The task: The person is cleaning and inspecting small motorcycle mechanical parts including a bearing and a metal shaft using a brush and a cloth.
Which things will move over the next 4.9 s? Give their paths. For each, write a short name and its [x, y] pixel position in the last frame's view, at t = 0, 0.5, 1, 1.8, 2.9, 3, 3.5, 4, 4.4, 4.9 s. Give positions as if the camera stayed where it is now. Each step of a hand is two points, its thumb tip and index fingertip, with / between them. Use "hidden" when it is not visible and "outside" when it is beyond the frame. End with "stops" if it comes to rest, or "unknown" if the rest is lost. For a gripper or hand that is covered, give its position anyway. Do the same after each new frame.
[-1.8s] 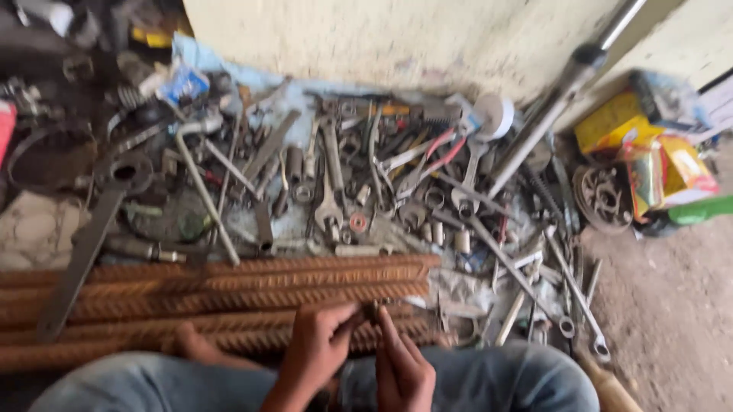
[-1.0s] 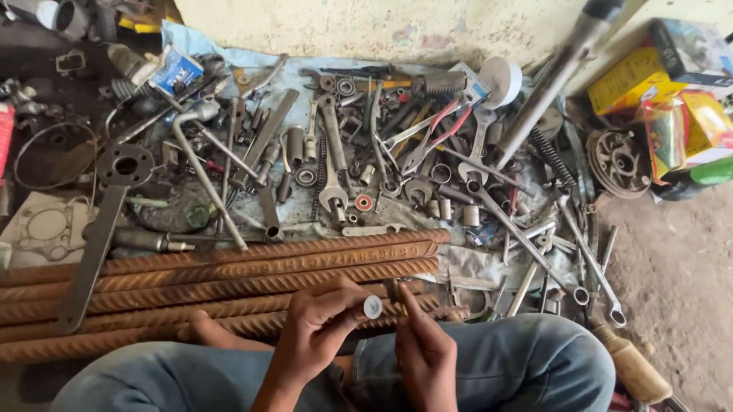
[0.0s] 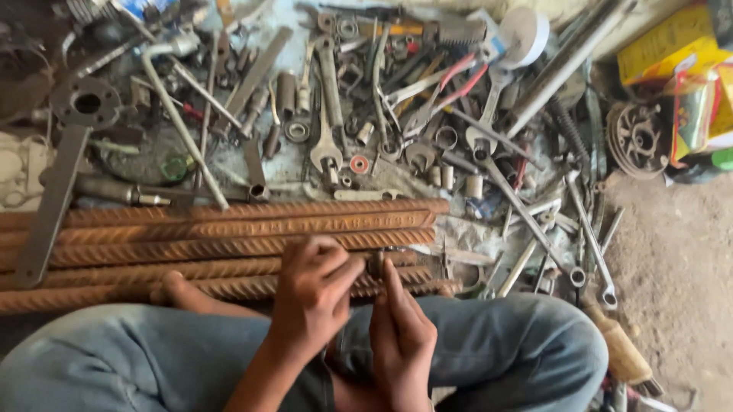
red and yellow toothbrush: [387, 292] [382, 286] [377, 290] [366, 302] [510, 388] outside outside [543, 410] [413, 204] [387, 202]
short metal shaft: [366, 263] [361, 256] [358, 257] [352, 268] [363, 257] [389, 282] hidden hidden hidden hidden
left hand: [345, 277]/[358, 259] [342, 263]/[353, 256] [335, 268]/[346, 252] [338, 256]/[351, 251] [365, 263]/[359, 249] [397, 293]/[399, 276] outside/[643, 357] [326, 195]/[330, 183] [341, 161]/[334, 143] [346, 157]/[350, 152]
right hand: [384, 301]/[390, 265] [376, 295]/[381, 260] [375, 302]/[378, 264] [369, 309]/[370, 275] [526, 371]/[512, 295] outside/[714, 375] outside [564, 385]/[554, 314] [412, 176]/[405, 162] [390, 185]/[382, 175]

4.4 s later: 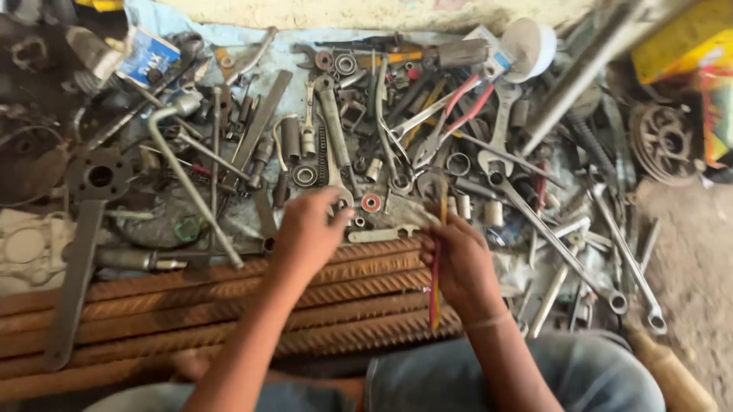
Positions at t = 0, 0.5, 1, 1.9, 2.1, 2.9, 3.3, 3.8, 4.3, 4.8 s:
red and yellow toothbrush: [439, 254] [409, 248] [421, 237] [433, 233] [433, 229] [437, 226] [425, 224] [432, 223] [432, 216] [416, 216]
ball bearing with red seal: [370, 203] [370, 203] [370, 203] [394, 201] [401, 196] [406, 195] [403, 189] [388, 182] [390, 193] [383, 186]
left hand: [353, 211]/[344, 191] [360, 194]/[364, 187] [380, 213]/[380, 196] [383, 197]/[400, 181] [391, 191]/[408, 173] [394, 198]/[404, 168] [402, 196]/[406, 162] [385, 189]/[387, 160] [385, 200]/[391, 178] [375, 192]/[381, 170]
right hand: [435, 222]/[426, 204] [410, 229]/[401, 213] [424, 217]/[415, 198] [438, 230]/[435, 200] [436, 229]/[433, 206] [446, 226]/[437, 212] [430, 227]/[420, 211] [425, 225]/[417, 209] [423, 221]/[419, 195] [417, 217]/[414, 192]

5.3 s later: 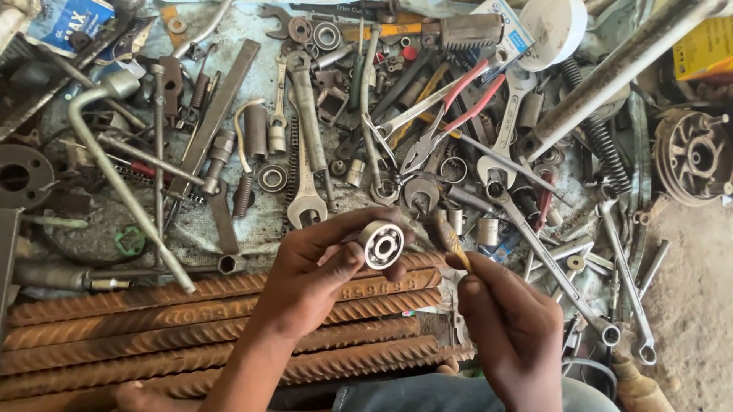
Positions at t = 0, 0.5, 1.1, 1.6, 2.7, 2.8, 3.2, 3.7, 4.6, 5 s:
red and yellow toothbrush: [472, 275] [466, 281] [459, 294] [434, 284] [449, 313] [449, 309] [458, 298] [416, 296] [406, 307] [435, 297]
ball bearing with red seal: [381, 245] [388, 248] [392, 260] [390, 247] [371, 274] [371, 278] [377, 281] [362, 235] [372, 233] [382, 248]
left hand: [357, 253]/[391, 216] [384, 280]/[383, 226] [380, 283]/[386, 230] [384, 260]/[393, 215] [392, 316]/[378, 220] [392, 321]/[380, 223] [383, 309]/[385, 245] [347, 236]/[356, 206] [358, 249]/[381, 238] [364, 252]/[385, 251]
right hand: [469, 284]/[465, 253] [464, 286]/[452, 261] [459, 297]/[445, 270] [425, 290]/[428, 255] [442, 315]/[436, 280] [443, 309]/[437, 276] [453, 298]/[451, 268] [410, 294]/[419, 267] [402, 301]/[404, 276] [429, 290]/[436, 269]

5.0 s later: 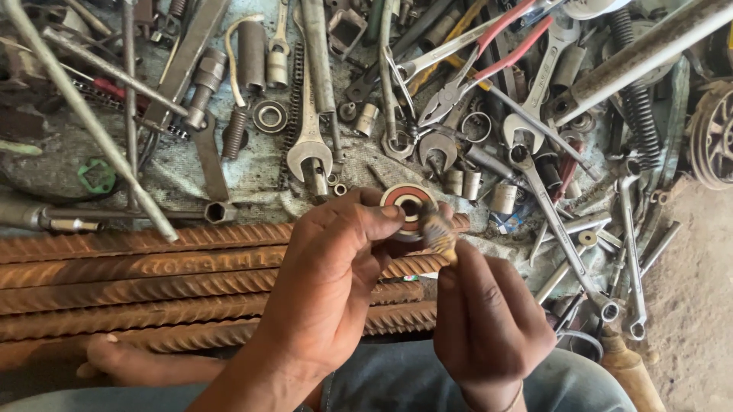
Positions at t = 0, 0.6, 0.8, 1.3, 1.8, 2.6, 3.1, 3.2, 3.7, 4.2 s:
red and yellow toothbrush: [458, 272] [420, 281] [463, 286] [458, 220] [444, 210] [424, 201] [447, 214] [444, 219] [460, 204] [447, 205]
ball bearing with red seal: [408, 212] [423, 195] [420, 201] [508, 285] [482, 261] [505, 306] [492, 296] [492, 298] [521, 314] [531, 320]
left hand: [387, 215]/[409, 216] [397, 215]/[425, 203] [395, 216]/[432, 201] [496, 321]/[484, 289] [475, 275]/[473, 213] [495, 289]/[507, 222] [474, 296]/[475, 264] [457, 297]/[473, 258] [508, 357]/[522, 277] [519, 344]/[535, 294]
right hand: [450, 263]/[463, 241] [424, 279]/[438, 252] [455, 269]/[470, 238] [456, 230]/[447, 205] [430, 246]/[443, 196] [420, 322]/[429, 282] [427, 252]/[428, 224] [437, 234]/[436, 210] [467, 237]/[450, 195] [451, 227]/[441, 192]

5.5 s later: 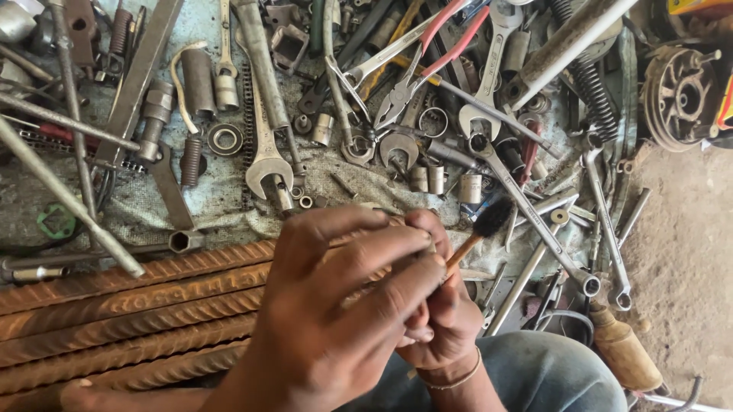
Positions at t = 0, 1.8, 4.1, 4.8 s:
red and yellow toothbrush: [449, 265] outside outside outside
ball bearing with red seal: [419, 261] outside hidden hidden
left hand: [429, 294]/[426, 262] outside [262, 331]/[254, 285] [251, 307]/[252, 254]
right hand: [456, 292]/[417, 223] outside outside outside

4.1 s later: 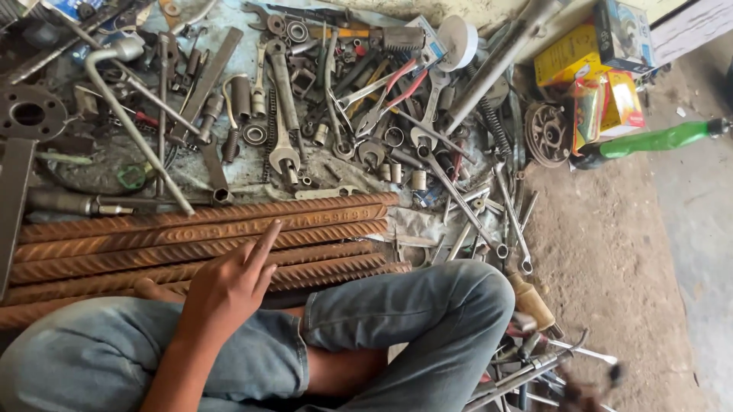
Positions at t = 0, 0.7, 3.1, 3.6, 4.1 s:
red and yellow toothbrush: [586, 395] [551, 403] hidden hidden [392, 230]
left hand: [274, 265]/[274, 219] [255, 272]/[261, 225] outside outside outside
right hand: [625, 377]/[587, 353] [560, 370]/[551, 362] unknown

